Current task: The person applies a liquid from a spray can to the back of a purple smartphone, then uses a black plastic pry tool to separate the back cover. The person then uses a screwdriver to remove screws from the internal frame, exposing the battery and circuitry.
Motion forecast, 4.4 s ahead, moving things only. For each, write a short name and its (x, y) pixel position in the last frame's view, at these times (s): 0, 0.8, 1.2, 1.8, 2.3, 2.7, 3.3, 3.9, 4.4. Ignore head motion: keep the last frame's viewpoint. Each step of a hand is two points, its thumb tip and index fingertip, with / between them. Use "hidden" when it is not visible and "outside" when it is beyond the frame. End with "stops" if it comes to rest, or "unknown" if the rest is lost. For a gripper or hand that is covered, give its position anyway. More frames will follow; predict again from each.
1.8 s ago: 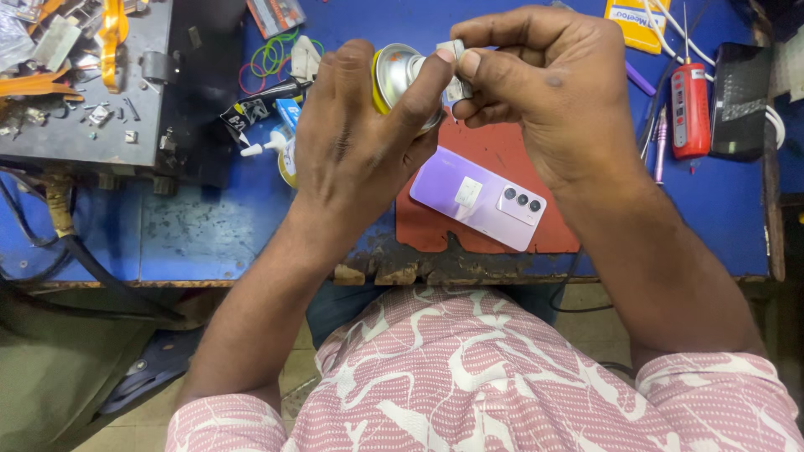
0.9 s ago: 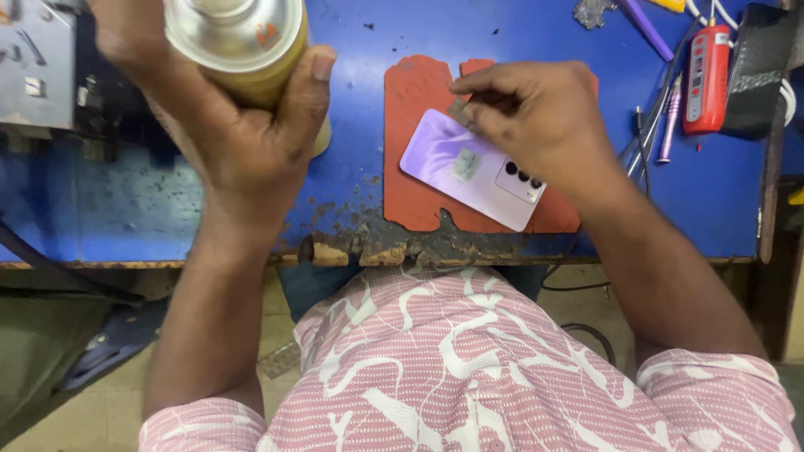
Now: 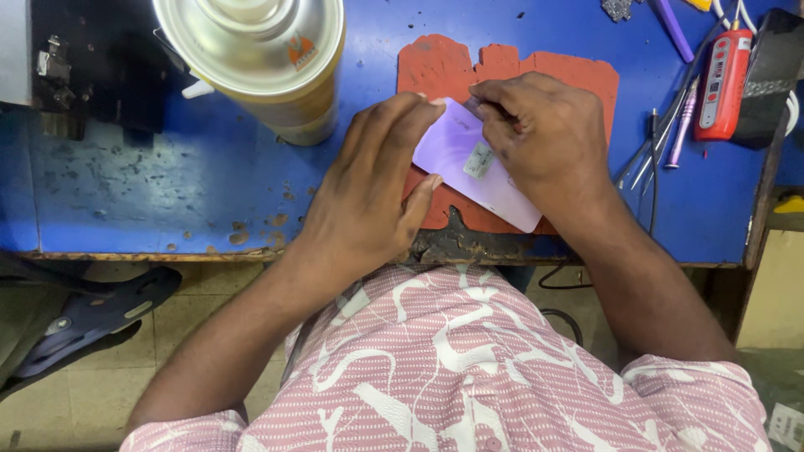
small metal razor blade: (474, 104) (484, 118) hidden hidden hidden hidden (447, 122) (466, 129) (481, 130)
purple smartphone: (480, 164) (485, 180) (480, 192) (483, 202) (481, 203) (476, 202) (471, 194) (492, 196) (497, 197)
left hand: (436, 180)/(435, 103) (450, 203)/(449, 92) (443, 205)/(432, 97) (445, 201)/(434, 96) (439, 196)/(436, 97) (442, 202)/(440, 97) (450, 206)/(445, 93) (447, 208)/(440, 100) (451, 207)/(436, 92)
right hand: (477, 111)/(480, 89) (493, 124)/(487, 96) (492, 133)/(495, 123) (488, 134)/(489, 120) (472, 127)/(478, 118) (468, 124)/(468, 114) (458, 130)/(460, 119) (481, 141)/(479, 128) (490, 132)/(496, 126)

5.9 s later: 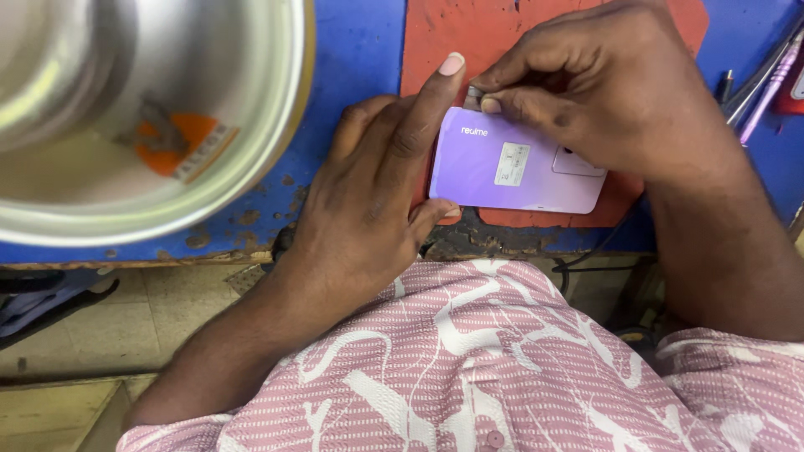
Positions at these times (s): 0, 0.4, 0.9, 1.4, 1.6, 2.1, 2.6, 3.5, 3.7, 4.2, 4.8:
small metal razor blade: (475, 98) (476, 98) (476, 100) (476, 101) (476, 102) (475, 105) (543, 95) (692, 73) stops
purple smartphone: (518, 162) (522, 161) (522, 163) (523, 163) (524, 161) (525, 163) (533, 164) (569, 162) (593, 166) (656, 97) (584, 89)
left hand: (462, 213)/(447, 65) (465, 214)/(455, 69) (469, 216)/(458, 68) (467, 214)/(460, 69) (467, 211)/(462, 69) (463, 215)/(463, 77) (468, 215)/(477, 69) (479, 214)/(529, 65) (501, 217)/(561, 75) (647, 125)/outside (549, 27)/outside
right hand: (506, 105)/(496, 82) (498, 99)/(485, 77) (500, 103)/(493, 80) (497, 107)/(486, 81) (505, 105)/(488, 82) (496, 110)/(477, 88) (508, 109)/(474, 90) (727, 45)/(740, 20) outside outside outside

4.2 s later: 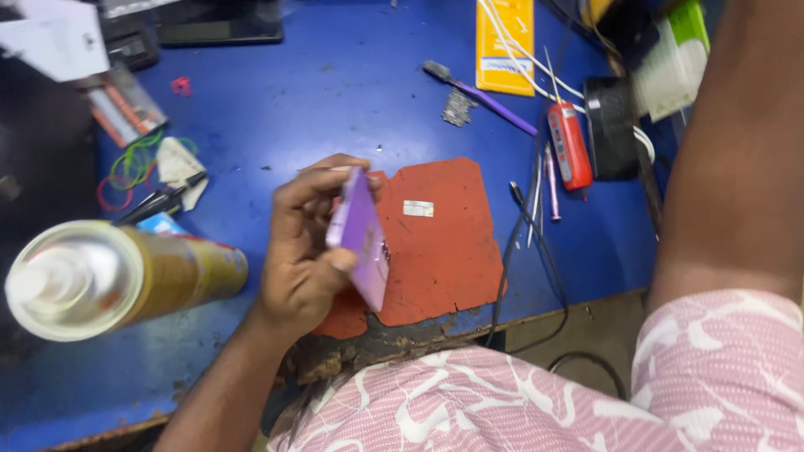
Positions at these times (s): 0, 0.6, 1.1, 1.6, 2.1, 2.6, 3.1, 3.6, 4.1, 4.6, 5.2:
purple smartphone: (361, 239) (310, 255) (317, 276) (324, 274) (320, 279) (317, 280) (320, 286) (323, 285) (317, 282) (324, 281) (327, 281)
black plastic pry sheet: hidden hidden (493, 189) (433, 225) (412, 228) (405, 233) (414, 243) (426, 241) (421, 233) (410, 233) (406, 235)
left hand: (355, 257)/(337, 185) (234, 262)/(298, 185) (230, 247)/(317, 207) (241, 248)/(327, 216) (227, 252)/(322, 210) (236, 250)/(326, 210) (246, 260)/(334, 218) (257, 254)/(343, 222) (248, 253)/(334, 217) (268, 247)/(345, 225) (274, 246)/(348, 225)
right hand: (646, 13)/(650, 4) (602, 19)/(607, 3) (476, 173)/(477, 151) (434, 191)/(436, 158) (394, 191)/(391, 160) (370, 196)/(363, 172) (377, 193)/(379, 178) (396, 191)/(399, 176) (402, 184)/(411, 167) (386, 193)/(394, 181) (385, 193)/(398, 180)

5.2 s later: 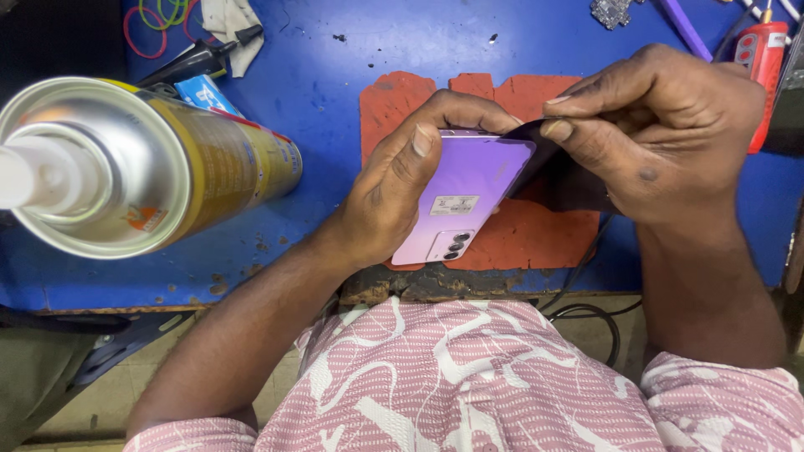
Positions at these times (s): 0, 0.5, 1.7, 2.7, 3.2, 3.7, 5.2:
black plastic pry sheet: (555, 173) (552, 167) (557, 173) (548, 163) (547, 162) (550, 163) (530, 188)
left hand: (426, 132)/(496, 138) (425, 130)/(493, 140) (498, 191)/(493, 124) (501, 202)/(492, 131) stops
right hand: (552, 112)/(576, 101) (551, 108)/(571, 103) (528, 101)/(542, 85) (525, 103)/(548, 82) (527, 98)/(549, 81) (530, 98)/(549, 82) (497, 123)/(511, 120)

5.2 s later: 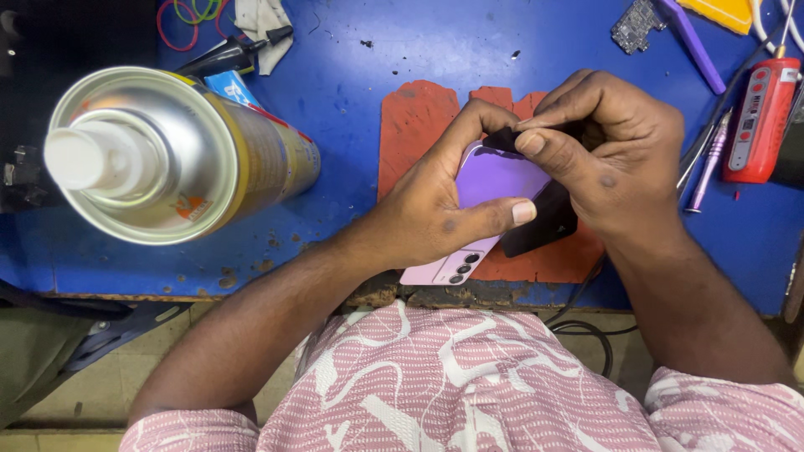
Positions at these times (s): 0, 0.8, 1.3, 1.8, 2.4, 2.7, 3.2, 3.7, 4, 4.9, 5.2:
purple smartphone: (480, 203) (481, 212) (479, 201) (488, 201) (489, 206) (488, 215) (487, 185) (489, 194) (499, 208) (485, 183) (487, 173)
black plastic pry sheet: (550, 201) (532, 206) (541, 184) (552, 196) (536, 171) (530, 162) (580, 179) (564, 208) (564, 185) (571, 215) (548, 229)
left hand: (525, 213)/(517, 147) (529, 218)/(517, 155) (516, 214)/(517, 137) (512, 231)/(510, 129) (520, 239)/(518, 157) (516, 241)/(521, 164) (358, 139)/(433, 109) (406, 135)/(445, 145) (429, 147)/(463, 162) (383, 128)/(428, 123) (378, 135)/(418, 119)
right hand: (523, 137)/(536, 135) (504, 140)/(521, 138) (512, 144)/(526, 131) (516, 127)/(534, 130) (499, 130)/(520, 125) (514, 150)/(525, 122) (600, 159)/(608, 150) (565, 173)/(570, 180) (581, 164)/(578, 176) (585, 184)/(590, 150) (582, 190)/(593, 147)

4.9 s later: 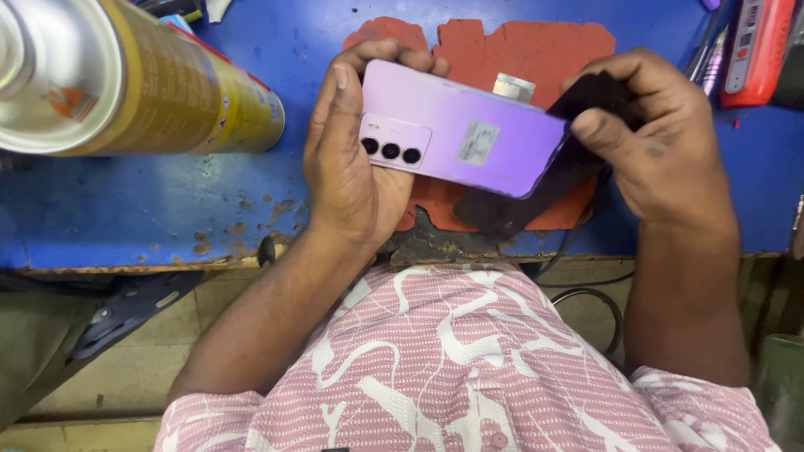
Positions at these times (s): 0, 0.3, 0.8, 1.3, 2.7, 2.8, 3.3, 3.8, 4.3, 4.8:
purple smartphone: (460, 129) (460, 117) (473, 146) (465, 150) (484, 110) (483, 108) (481, 105) (479, 97) (472, 98) (469, 104)
black plastic pry sheet: (563, 161) (538, 178) (572, 173) (556, 179) (521, 219) (516, 221) (503, 229) (500, 227) (505, 222) (493, 236)
left hand: (338, 73)/(390, 65) (332, 81)/(377, 60) (371, 91)/(414, 82) (386, 71)/(415, 61) (413, 129)/(397, 90) (412, 130)/(396, 92) (407, 128)/(393, 95) (399, 127)/(391, 87) (395, 127)/(388, 94) (397, 131)/(388, 102)
right hand: (576, 123)/(582, 84) (572, 130)/(585, 80) (573, 126)/(591, 101) (538, 131)/(540, 107) (520, 168)/(571, 79) (513, 174)/(576, 79) (499, 182)/(593, 83) (496, 178)/(588, 81) (507, 168)/(590, 88) (495, 186)/(548, 164)

